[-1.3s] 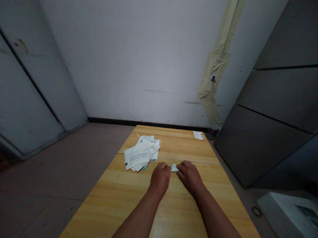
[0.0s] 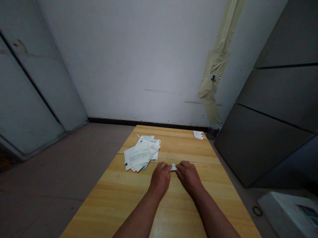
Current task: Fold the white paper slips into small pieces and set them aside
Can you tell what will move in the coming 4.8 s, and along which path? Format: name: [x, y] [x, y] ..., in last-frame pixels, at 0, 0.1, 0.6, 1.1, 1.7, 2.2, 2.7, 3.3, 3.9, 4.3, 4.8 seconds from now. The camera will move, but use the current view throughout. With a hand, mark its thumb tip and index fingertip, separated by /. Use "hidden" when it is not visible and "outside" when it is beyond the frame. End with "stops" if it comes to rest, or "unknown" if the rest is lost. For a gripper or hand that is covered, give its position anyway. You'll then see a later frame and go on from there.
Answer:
left hand: [168, 170]/[173, 169] [168, 170]/[173, 169] [168, 171]/[173, 168] [173, 170]/[177, 164] [175, 171]/[176, 161] [171, 170]/[177, 162] [172, 171]/[175, 164] [171, 169]/[171, 162] [172, 175]/[173, 158] [176, 175]/[176, 167] [175, 169]/[176, 167]

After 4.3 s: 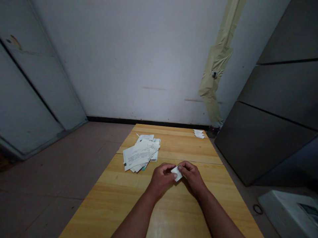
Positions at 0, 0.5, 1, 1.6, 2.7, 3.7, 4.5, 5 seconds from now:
small folded white paper slip: [177, 173] [177, 172] [176, 172] [175, 172] [172, 167] [172, 170] stops
left hand: [177, 175]/[176, 167] [175, 169]/[176, 167] [171, 169]/[173, 167] [172, 166]/[169, 159] [172, 169]/[167, 156] [170, 170]/[170, 170] [169, 167]/[170, 165] [171, 168]/[168, 162]

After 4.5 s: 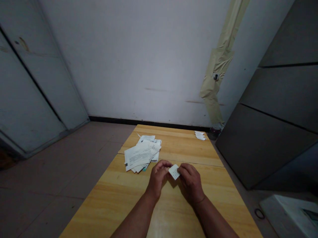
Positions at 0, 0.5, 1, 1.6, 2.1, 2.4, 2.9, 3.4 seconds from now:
left hand: [170, 168]/[171, 166] [172, 169]/[169, 163] [173, 174]/[174, 161] [174, 173]/[175, 161] [175, 172]/[173, 159] [176, 174]/[173, 159] [174, 175]/[174, 160] [168, 174]/[171, 179]
right hand: [179, 172]/[175, 172] [179, 172]/[174, 172] [178, 172]/[178, 165] [176, 172]/[178, 167] [178, 171]/[178, 166] [177, 173]/[178, 165] [176, 174]/[177, 173] [178, 175]/[176, 179]

